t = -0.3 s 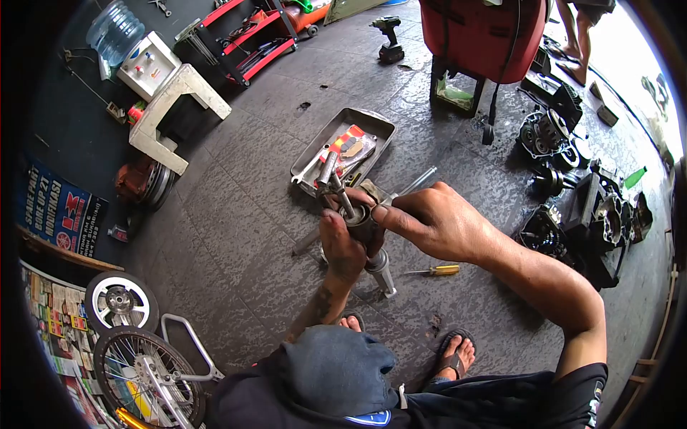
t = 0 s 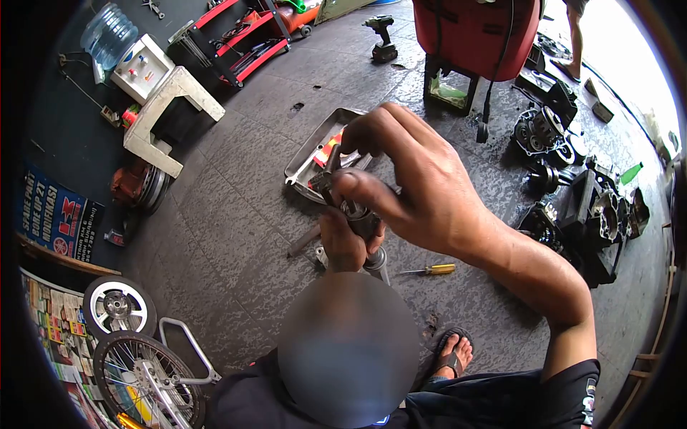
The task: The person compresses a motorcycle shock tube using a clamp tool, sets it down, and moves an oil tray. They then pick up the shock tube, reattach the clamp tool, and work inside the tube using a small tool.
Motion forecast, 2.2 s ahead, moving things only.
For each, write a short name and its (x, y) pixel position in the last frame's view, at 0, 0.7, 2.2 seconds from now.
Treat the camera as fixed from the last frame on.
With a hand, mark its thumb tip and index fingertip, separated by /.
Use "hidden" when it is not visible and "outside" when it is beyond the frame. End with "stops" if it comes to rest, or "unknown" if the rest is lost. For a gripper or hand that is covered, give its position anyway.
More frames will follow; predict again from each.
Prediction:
left hand: (313, 211)/(368, 193) (339, 206)/(361, 191) (333, 192)/(376, 197)
right hand: (343, 176)/(369, 148) (304, 191)/(326, 169) (333, 162)/(370, 156)

